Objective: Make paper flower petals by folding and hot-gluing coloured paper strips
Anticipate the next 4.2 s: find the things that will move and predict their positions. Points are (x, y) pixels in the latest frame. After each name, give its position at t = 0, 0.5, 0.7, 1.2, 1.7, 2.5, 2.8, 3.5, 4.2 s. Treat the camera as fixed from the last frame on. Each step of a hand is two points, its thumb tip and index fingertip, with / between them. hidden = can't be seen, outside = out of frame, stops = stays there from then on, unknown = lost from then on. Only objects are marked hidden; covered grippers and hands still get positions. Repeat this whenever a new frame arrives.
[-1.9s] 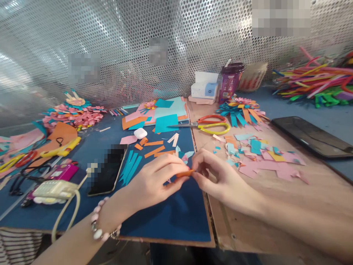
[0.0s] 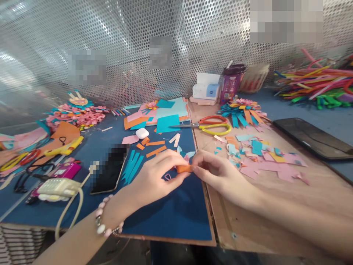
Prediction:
orange paper strip: (184, 169) (182, 168) (183, 168) (186, 167) (190, 166) (157, 136) (150, 141) (160, 143) (158, 143)
left hand: (185, 173)/(189, 167) (184, 171)/(188, 165) (183, 170)/(187, 165) (187, 173)/(188, 159) (191, 174)/(189, 158) (157, 139)/(156, 133) (152, 138)/(152, 136) (157, 144)/(158, 142) (155, 142)/(155, 142)
right hand: (193, 166)/(196, 174) (190, 165)/(193, 173) (190, 164)/(193, 173) (190, 160)/(197, 173) (192, 158)/(200, 173) (197, 151)/(193, 163) (194, 153)/(192, 163) (194, 157)/(190, 164) (195, 157)/(190, 164)

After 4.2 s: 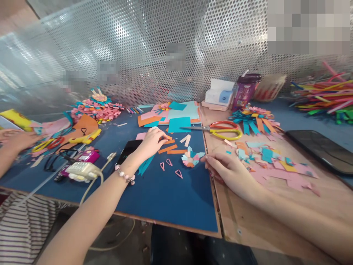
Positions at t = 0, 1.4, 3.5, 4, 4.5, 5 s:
pale pink paper strip: (188, 141) (188, 141) hidden (139, 77) (168, 103) (147, 121)
yellow hot glue gun: (88, 138) hidden hidden (153, 89) (179, 108) (180, 140)
left hand: (168, 140)/(167, 141) (174, 141)/(175, 142) unknown
right hand: (207, 156)/(201, 163) (188, 139)/(188, 134) (199, 127)/(193, 125) unknown

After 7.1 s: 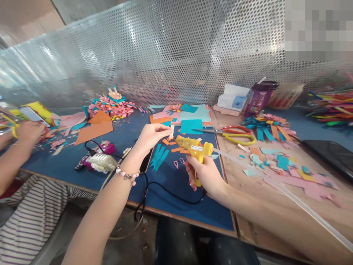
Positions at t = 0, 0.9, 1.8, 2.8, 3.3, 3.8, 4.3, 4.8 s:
pale pink paper strip: (172, 132) (171, 133) (171, 132) (128, 100) (155, 113) (157, 114) (177, 132) (181, 138)
yellow hot glue gun: (196, 149) (197, 148) (197, 149) (169, 67) (142, 102) (126, 123) stops
left hand: (173, 131)/(172, 130) (173, 131)/(172, 130) (173, 131)/(172, 131) (134, 102)/(133, 109) (155, 112)/(154, 113) (158, 115)/(158, 113) (177, 132)/(177, 131) (181, 139)/(181, 139)
right hand: (186, 157)/(189, 168) (186, 155)/(189, 165) (186, 155)/(188, 165) (147, 74)/(150, 77) unknown

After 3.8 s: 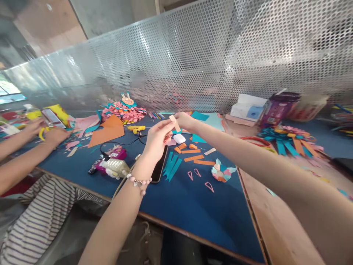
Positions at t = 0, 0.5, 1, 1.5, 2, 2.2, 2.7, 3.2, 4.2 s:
pale pink paper strip: (175, 123) (194, 142) (198, 148) (199, 147) (201, 145) stops
left hand: (176, 124)/(175, 122) (194, 142)/(193, 141) (198, 149)/(197, 149) (200, 150)/(200, 149) (200, 147)/(203, 146) stops

